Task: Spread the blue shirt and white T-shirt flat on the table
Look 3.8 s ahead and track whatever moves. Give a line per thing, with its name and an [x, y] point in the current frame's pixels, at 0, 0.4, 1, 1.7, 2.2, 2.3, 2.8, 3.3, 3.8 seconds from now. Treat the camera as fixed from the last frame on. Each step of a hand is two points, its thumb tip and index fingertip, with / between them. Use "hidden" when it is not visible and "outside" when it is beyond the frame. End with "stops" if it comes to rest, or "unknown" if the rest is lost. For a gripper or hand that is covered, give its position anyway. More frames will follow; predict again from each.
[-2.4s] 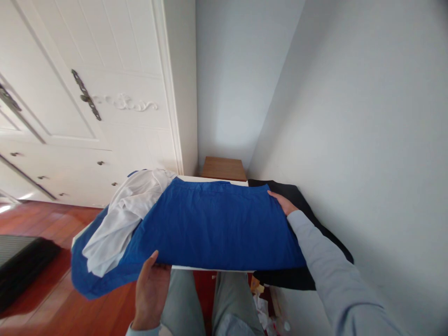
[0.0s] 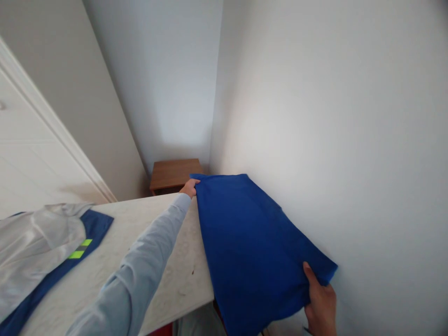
left hand: [201, 178]/[202, 176] [197, 178]/[195, 175] [215, 199]/[213, 190] [216, 198]/[213, 190] [229, 217]/[222, 204] stops
right hand: [304, 262]/[306, 262] [298, 272]/[292, 268] [298, 273]/[285, 267] [301, 275]/[297, 273] [270, 218]/[268, 209] [253, 204]/[254, 195] [248, 197]/[252, 192] stops

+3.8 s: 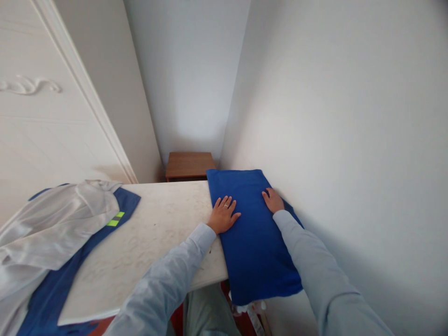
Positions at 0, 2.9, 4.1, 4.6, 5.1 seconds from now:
white T-shirt with CHINA print: [59, 229] [104, 256] [160, 275] [143, 280] [189, 280]
left hand: [240, 214]/[235, 202] [143, 276]/[143, 256] [104, 233]/[131, 214] unknown
right hand: [263, 192]/[265, 189] [263, 196]/[261, 196] [257, 195]/[256, 194] [195, 253]/[186, 243] [254, 181]/[249, 177]

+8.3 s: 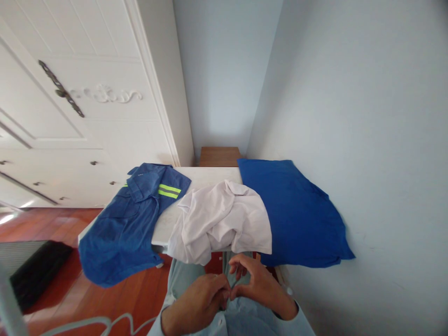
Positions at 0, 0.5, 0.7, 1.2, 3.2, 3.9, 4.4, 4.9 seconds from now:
white T-shirt with CHINA print: [221, 219] [221, 219] [221, 219] [221, 219] [208, 216] [212, 219] stops
left hand: [227, 292]/[230, 305] [227, 296]/[231, 308] [224, 299]/[232, 311] [225, 286]/[225, 295] [9, 167]/[36, 178] [156, 190]/[144, 192] [140, 170]/[134, 177] [137, 195]/[132, 191]
right hand: [228, 296]/[229, 268] [227, 300]/[226, 273] [227, 305]/[226, 276] [227, 296]/[225, 285] [368, 147]/[366, 144] [269, 178]/[273, 179] [272, 175]/[274, 174] [268, 185]/[272, 185]

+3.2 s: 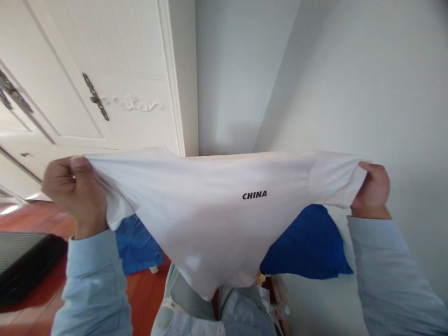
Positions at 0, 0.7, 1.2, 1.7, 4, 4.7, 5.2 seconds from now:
white T-shirt with CHINA print: [221, 213] [215, 223] [218, 224] stops
left hand: [78, 158]/[88, 169] [166, 191]/[154, 192] [154, 171]/[149, 177] [149, 194]/[145, 190] [158, 202]/[159, 189] [151, 202]/[143, 212] [145, 197]/[138, 199]
right hand: [358, 166]/[356, 163] [271, 188]/[275, 189] [274, 185]/[277, 185] [271, 195]/[274, 195] [282, 199]/[284, 199] stops

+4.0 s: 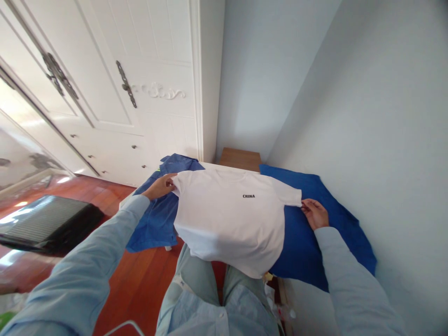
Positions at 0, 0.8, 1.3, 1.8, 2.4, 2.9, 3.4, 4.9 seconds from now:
left hand: [175, 187]/[177, 175] [169, 187]/[162, 196] [164, 182]/[158, 183] [175, 175]/[170, 175] [190, 173]/[187, 173] [194, 167]/[188, 170] [173, 167]/[169, 167] [226, 193]/[224, 185]
right hand: [303, 201]/[306, 201] [302, 201]/[305, 201] [301, 201]/[304, 202] [293, 186]/[300, 187] [285, 184]/[290, 185] [290, 186]/[297, 190] [297, 186]/[303, 188] [290, 211]/[289, 211]

